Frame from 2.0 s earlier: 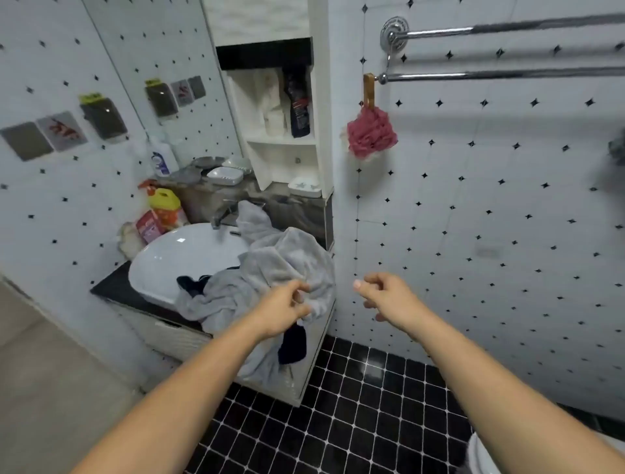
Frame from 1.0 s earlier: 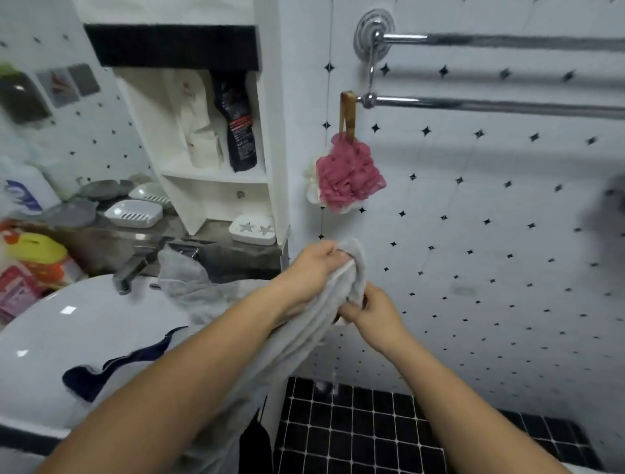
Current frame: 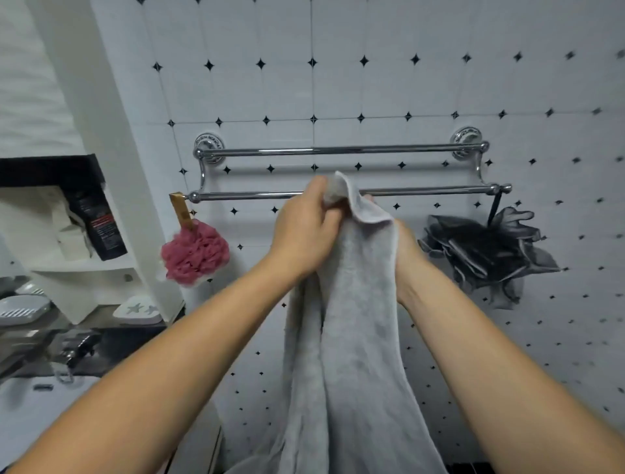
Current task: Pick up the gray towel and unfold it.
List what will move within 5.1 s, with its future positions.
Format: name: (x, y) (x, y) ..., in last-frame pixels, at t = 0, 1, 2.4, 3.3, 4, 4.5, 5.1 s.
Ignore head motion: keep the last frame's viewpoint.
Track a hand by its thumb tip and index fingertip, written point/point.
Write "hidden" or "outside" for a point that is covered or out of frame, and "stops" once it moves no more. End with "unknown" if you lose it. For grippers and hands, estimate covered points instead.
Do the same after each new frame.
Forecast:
gray towel: (347, 357) (307, 321) (315, 342) (264, 342) (267, 339) (290, 355) (300, 368)
left hand: (332, 205)/(334, 197) (294, 166)/(294, 184) (307, 268)/(318, 267) (246, 235)/(259, 240) (211, 253)/(219, 247) (206, 275)/(213, 278) (224, 299)/(214, 305)
right hand: (354, 201)/(345, 220) (395, 304)/(397, 308) (289, 297)/(327, 229) (323, 334)/(343, 335) (374, 309)/(393, 310) (392, 305)/(398, 294) (408, 313)/(432, 302)

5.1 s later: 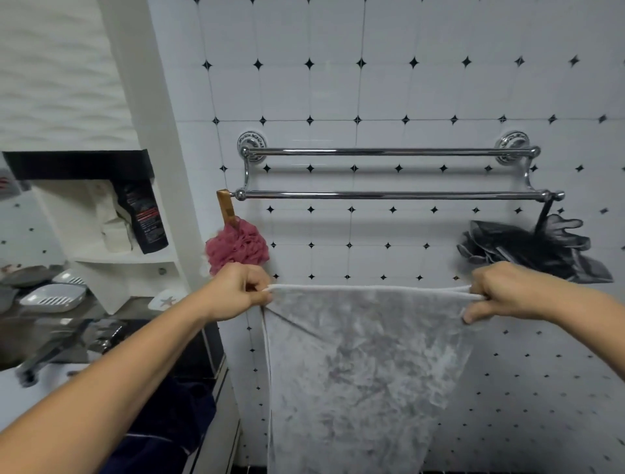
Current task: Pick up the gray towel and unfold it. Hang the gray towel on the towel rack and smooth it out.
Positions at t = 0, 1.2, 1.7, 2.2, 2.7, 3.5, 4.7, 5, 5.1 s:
gray towel: (359, 371) (342, 377) (334, 390) (349, 386) (378, 352) (363, 231) (371, 209) (374, 211) (376, 212)
left hand: (271, 298)/(262, 303) (248, 302)/(248, 305) (257, 292)/(254, 288) (249, 293)/(252, 282) (279, 265)/(286, 266) (300, 172)/(299, 166) (306, 150)/(287, 146) (305, 151)/(304, 164) (304, 151)/(306, 167)
right hand: (459, 320)/(482, 310) (437, 329)/(448, 328) (430, 374)/(444, 367) (437, 317)/(445, 321) (452, 268)/(447, 270) (446, 171)/(449, 171) (459, 144)/(466, 156) (464, 143)/(448, 170) (462, 146)/(454, 171)

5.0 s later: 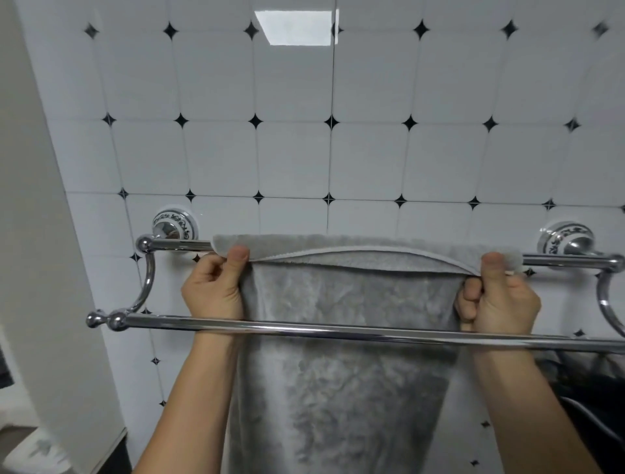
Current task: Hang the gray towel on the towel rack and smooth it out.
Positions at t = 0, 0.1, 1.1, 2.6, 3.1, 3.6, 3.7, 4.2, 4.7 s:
gray towel: (347, 357) (351, 357) (336, 349) (329, 396) (340, 392) (370, 389) (371, 390) (349, 389) (345, 388)
left hand: (239, 246)/(239, 264) (238, 247)/(242, 269) outside (197, 291)/(212, 271) (214, 266)/(211, 248) (222, 266)/(231, 255) (221, 272)/(238, 262) (237, 222)/(222, 231) (222, 239)/(210, 246)
right hand: (499, 248)/(473, 284) (495, 251)/(482, 286) outside (472, 263)/(467, 243) (515, 248)/(502, 248) (555, 241)/(540, 249) (543, 244)/(529, 250) (519, 244)/(544, 260) (497, 335)/(549, 330)

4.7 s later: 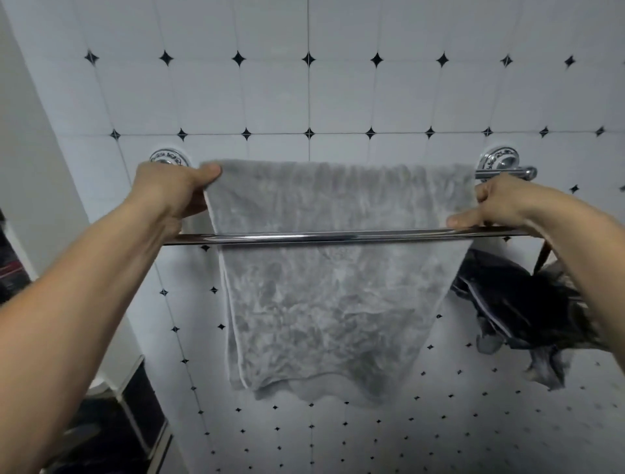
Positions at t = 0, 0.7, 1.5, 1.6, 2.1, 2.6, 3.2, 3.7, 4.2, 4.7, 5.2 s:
gray towel: (332, 279) (337, 278) (334, 296) (330, 295) (320, 277) (320, 280) (339, 280) (342, 275) (338, 278) (336, 271) (326, 263)
left hand: (221, 169)/(211, 176) (226, 196)/(215, 205) (222, 248)/(222, 250) (228, 254)/(225, 256) (201, 259)/(208, 257) (250, 170)/(250, 165) (222, 159)/(211, 170) (255, 293)/(242, 279) (218, 236)/(223, 242) (254, 340)/(250, 339) (246, 374)/(247, 369)
right hand: (442, 231)/(478, 224) (456, 191)/(480, 199) (215, 194)/(208, 190) (210, 183)/(205, 180) (285, 140)/(288, 137) (445, 193)/(456, 193) (472, 178)/(486, 180) (420, 293)/(437, 281) (412, 281)/(410, 269) (397, 351)/(396, 342) (387, 383)/(384, 391)

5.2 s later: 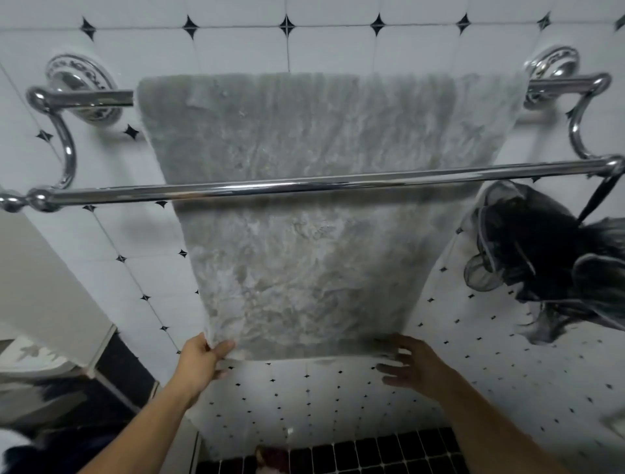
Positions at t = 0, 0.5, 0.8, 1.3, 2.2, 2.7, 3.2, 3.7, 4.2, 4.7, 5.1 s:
gray towel: (317, 215) (321, 211) (339, 220) (327, 244) (345, 240) (339, 248) (337, 233) (344, 237) (348, 236) (326, 224) (330, 222)
left hand: (232, 341)/(233, 336) (242, 348)/(245, 342) (254, 329)/(243, 313) (194, 221)/(197, 249) (170, 125)/(124, 88) (161, 96)/(160, 96) (137, 47)/(133, 63) (148, 60)/(147, 69) (191, 112)/(172, 110) (145, 65)/(125, 61) (184, 129)/(145, 100)
right hand: (387, 341)/(382, 348) (419, 344)/(423, 326) (431, 315)/(422, 301) (437, 237)/(433, 240) (496, 106)/(515, 111) (515, 70)/(506, 76) (543, 66)/(553, 66) (499, 70)/(511, 66) (491, 74)/(501, 75) (428, 268)/(440, 267) (426, 254)/(442, 262)

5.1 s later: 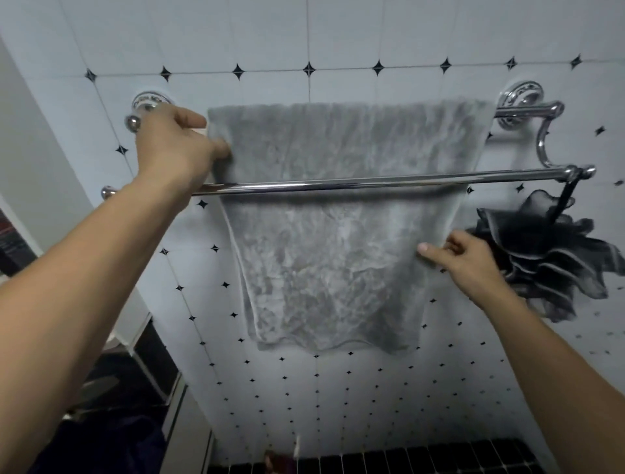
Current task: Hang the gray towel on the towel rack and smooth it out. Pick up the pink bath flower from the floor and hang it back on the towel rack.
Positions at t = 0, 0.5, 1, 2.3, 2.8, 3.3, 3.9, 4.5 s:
gray towel: (340, 225) (342, 225) (344, 228) (353, 215) (338, 263) stops
pink bath flower: (280, 463) (280, 463) (280, 463) (280, 463) (280, 463) (280, 463) (257, 472) (206, 472)
left hand: (233, 145)/(206, 123) (213, 116)/(205, 128) (220, 126)/(192, 131) (271, 272)/(267, 267) (244, 410)/(239, 404) outside outside/(255, 468) (208, 413)/(208, 421)
right hand: (420, 248)/(433, 253) (427, 239)/(429, 234) (435, 213)/(441, 215) (410, 260)/(415, 257) (354, 431)/(366, 433) outside outside (214, 410)/(212, 410)

